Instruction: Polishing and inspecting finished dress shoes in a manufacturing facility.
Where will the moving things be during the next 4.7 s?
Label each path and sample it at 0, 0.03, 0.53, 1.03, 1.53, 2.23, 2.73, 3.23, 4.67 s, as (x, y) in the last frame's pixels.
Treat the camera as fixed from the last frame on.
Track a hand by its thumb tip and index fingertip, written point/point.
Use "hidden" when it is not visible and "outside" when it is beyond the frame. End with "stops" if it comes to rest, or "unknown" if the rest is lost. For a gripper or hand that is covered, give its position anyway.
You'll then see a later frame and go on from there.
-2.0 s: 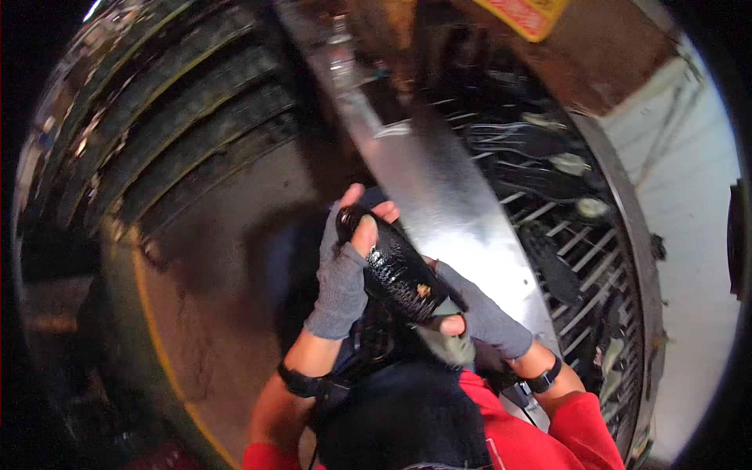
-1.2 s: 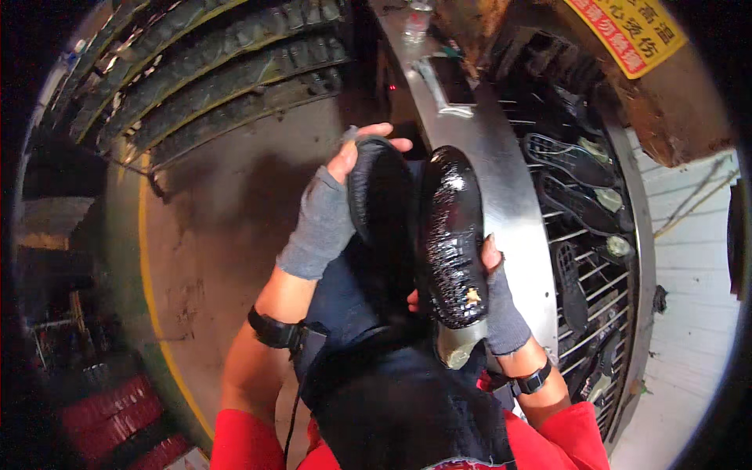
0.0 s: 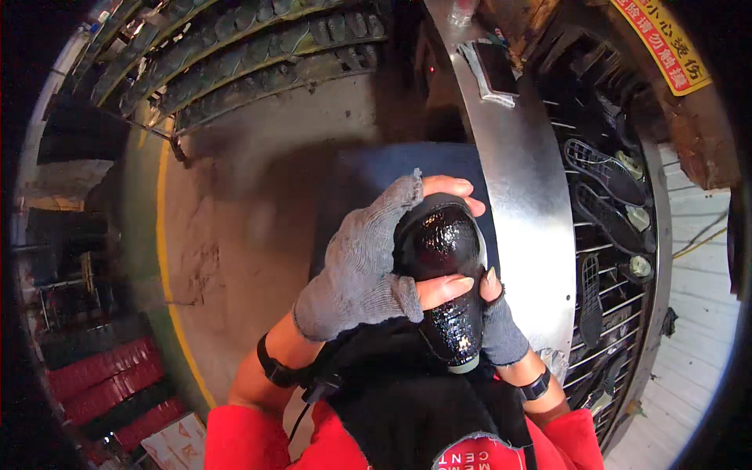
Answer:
glossy black dress shoe on a last: (448, 276) (445, 276) (393, 281) (505, 264) (476, 280) (462, 374) (466, 343) (412, 259) (454, 264)
black rubber sole: (405, 241) (402, 241) (379, 211) (441, 235) (428, 260) (425, 362) (427, 288) (426, 204) (422, 303)
left hand: (458, 299)/(454, 181) (456, 297)/(453, 183) (358, 325)/(315, 163) (475, 230)/(471, 177) (447, 283)/(441, 227) (443, 293)/(448, 311) (414, 233)/(408, 209) (348, 222)/(419, 204) (445, 208)/(416, 147)
right hand: (492, 264)/(431, 261) (491, 264)/(430, 260) (496, 294)/(446, 280) (502, 285)/(500, 218) (445, 322)/(463, 246) (445, 412)/(464, 329) (460, 389)/(444, 303) (471, 270)/(513, 189) (478, 270)/(450, 254)

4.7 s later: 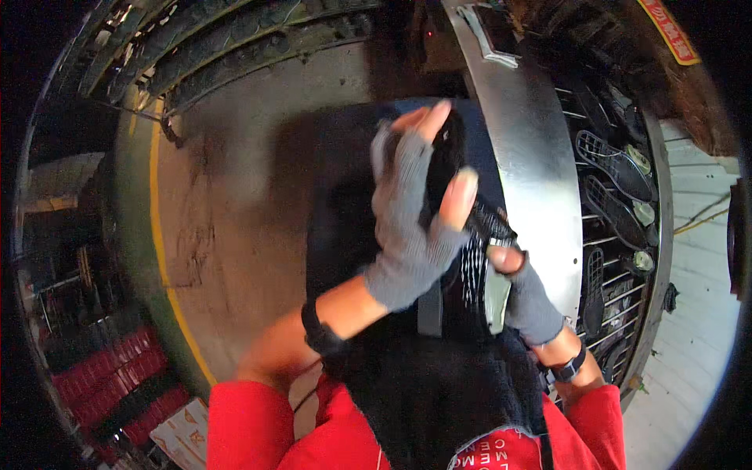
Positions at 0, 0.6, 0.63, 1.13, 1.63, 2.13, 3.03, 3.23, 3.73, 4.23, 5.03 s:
glossy black dress shoe on a last: (472, 235) (439, 148) (440, 146) (462, 103) (426, 126) (639, 307) (612, 361) stops
black rubber sole: (431, 276) (406, 134) (406, 134) (489, 88) (469, 120) (626, 297) hidden hidden hidden hidden hidden
glossy black dress shoe on a last: (643, 262) (643, 262) (643, 262) (643, 262) (643, 262) (643, 262) (643, 262) (643, 262) (634, 290) (595, 266) (541, 226)
black rubber sole: (593, 291) (593, 291) (593, 291) (593, 291) (593, 291) (593, 291) (455, 202) (433, 192) (430, 202) (435, 223) (437, 222)
black rubber sole: (615, 211) (615, 211) (615, 211) (615, 211) (615, 211) (615, 211) (625, 245) (604, 232) (593, 276) stops
left hand: (464, 174)/(431, 106) (408, 169)/(417, 179) (409, 171)/(412, 180) (419, 189)/(483, 127) (432, 205)/(436, 160) (412, 209)/(419, 197) (468, 196)/(472, 181) (428, 197)/(427, 180) (430, 199)/(431, 192) (480, 170)/(481, 140) (462, 138)/(466, 127)
right hand: (494, 242)/(462, 224) (465, 170)/(449, 169) (461, 172)/(448, 171) (513, 191)/(485, 135) (466, 236)/(486, 145) (632, 323)/(641, 310) (592, 266)/(612, 234) (601, 281)/(609, 257) (648, 279)/(636, 273) (605, 291)/(578, 261) (567, 233)/(518, 229)

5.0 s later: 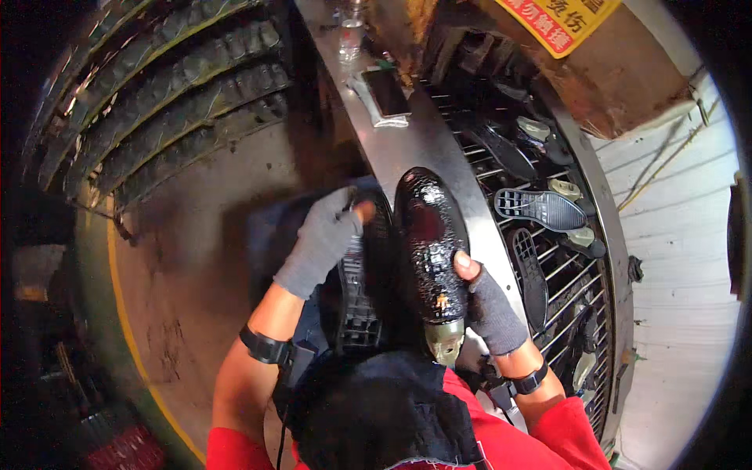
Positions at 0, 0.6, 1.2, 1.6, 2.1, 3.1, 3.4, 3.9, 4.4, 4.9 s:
glossy black dress shoe on a last: (431, 253) (344, 272) (340, 286) (335, 299) (393, 272) (396, 338) (397, 364) (365, 261) (293, 256) (343, 268)
black rubber sole: (364, 276) (319, 235) (329, 266) (329, 253) (364, 260) (374, 351) (386, 374) (377, 296) (347, 226) (348, 223)
left hand: (355, 198)/(361, 187) (276, 187)/(328, 166) (354, 300)/(332, 198) (333, 317)/(298, 216) (281, 340)/(322, 221) (345, 326)/(364, 301) (360, 292)/(371, 324) (301, 238)/(328, 249) (247, 232)/(318, 216) (326, 288)/(312, 232)
right hand: (464, 251)/(424, 262) (391, 251)/(352, 267) (389, 268)/(352, 287) (376, 281)/(349, 301) (471, 225)/(444, 215) (399, 386)/(388, 292) (403, 411)/(399, 331) (401, 201)/(363, 239) (335, 381)/(322, 317) (334, 287)/(335, 166)

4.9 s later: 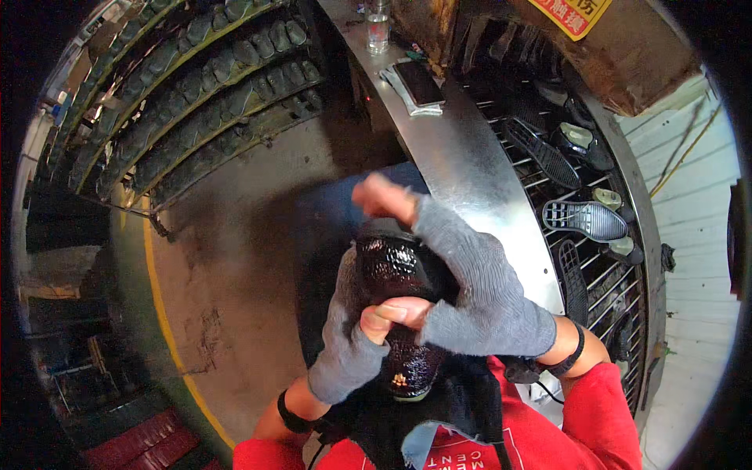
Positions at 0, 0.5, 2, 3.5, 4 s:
glossy black dress shoe on a last: (402, 300) (403, 256) (626, 282) (613, 357) (613, 357)
black rubber sole: (394, 228) (358, 244) (608, 281) hidden hidden
black rubber sole: (584, 220) (584, 220) (584, 220) (516, 253) (501, 249)
left hand: (379, 306)/(362, 245) (302, 243)/(346, 160) (361, 247)/(374, 243) (382, 260)/(390, 255) (383, 259)/(393, 253)
right hand: (391, 314)/(389, 192) (426, 235)/(382, 239) (621, 298)/(618, 288) (495, 252)/(494, 248) (517, 242)/(519, 244)

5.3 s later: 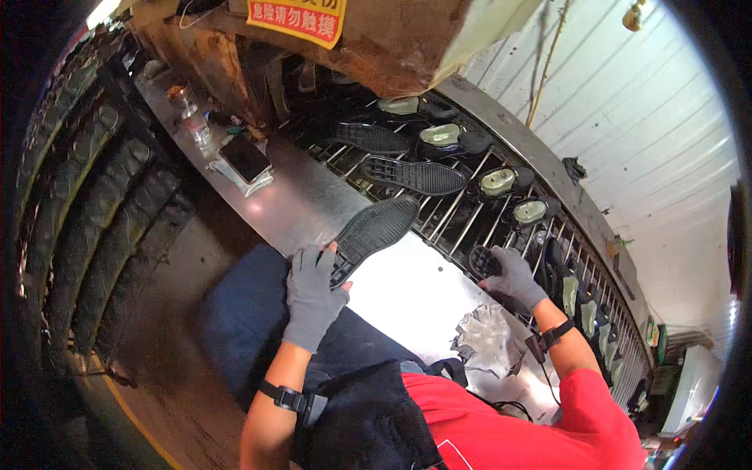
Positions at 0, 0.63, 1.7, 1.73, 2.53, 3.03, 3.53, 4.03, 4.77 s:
glossy black dress shoe on a last: (533, 211) (523, 208) (278, 386) (280, 384) (254, 385) (247, 389) (264, 411) (231, 432) (269, 371)
black rubber sole: (498, 277) (273, 332) (270, 421) (277, 417) (218, 382) (210, 391) (199, 396) (190, 407) (227, 396)
left hand: (350, 289)/(339, 245) (264, 334)/(265, 322) (224, 337)/(251, 290) (226, 327)/(254, 288) (186, 331)/(220, 286) (187, 340)/(225, 293) (295, 413)/(240, 347) outside/(166, 406) (261, 361)/(266, 326)
right hand: (482, 283)/(493, 249) (537, 195)/(519, 205) (324, 349)/(315, 364) (325, 350)/(316, 366) (308, 329)/(291, 352) (301, 336)/(291, 356) (308, 379)/(309, 393) (342, 358)/(326, 362) (318, 385)/(283, 325)

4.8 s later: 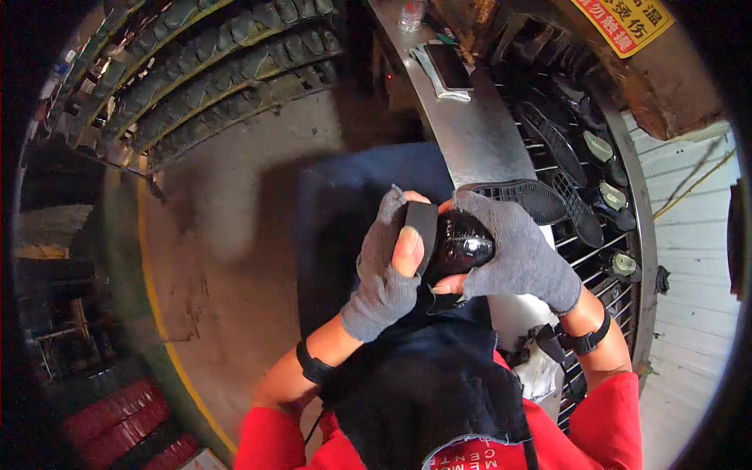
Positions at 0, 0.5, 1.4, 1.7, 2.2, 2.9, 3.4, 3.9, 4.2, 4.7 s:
glossy black dress shoe on a last: (463, 244) (468, 314) (416, 225) (376, 274) (393, 278) (427, 245) (431, 273) (407, 210) (390, 206) (623, 294)
black rubber sole: (419, 239) (425, 316) (422, 264) (421, 250) (417, 218) (371, 224) (385, 285) (374, 214) (351, 195) (610, 285)
left hand: (421, 233)/(425, 208) (424, 316)/(431, 264) (378, 208)/(387, 193) (311, 212)/(382, 207) (340, 268)/(378, 219) (310, 194)/(389, 126) (387, 152)/(412, 161) (369, 195)/(374, 171) (362, 236)/(380, 222) (458, 208)/(468, 189)
right hand: (444, 294)/(447, 217) (450, 368)/(454, 266) (419, 425)/(399, 350) (457, 311)/(449, 302) (403, 308)/(436, 195) (466, 244)/(411, 232) (461, 285)/(433, 260) (424, 215)/(405, 216) (402, 219)/(396, 232) (622, 310)/(631, 306)

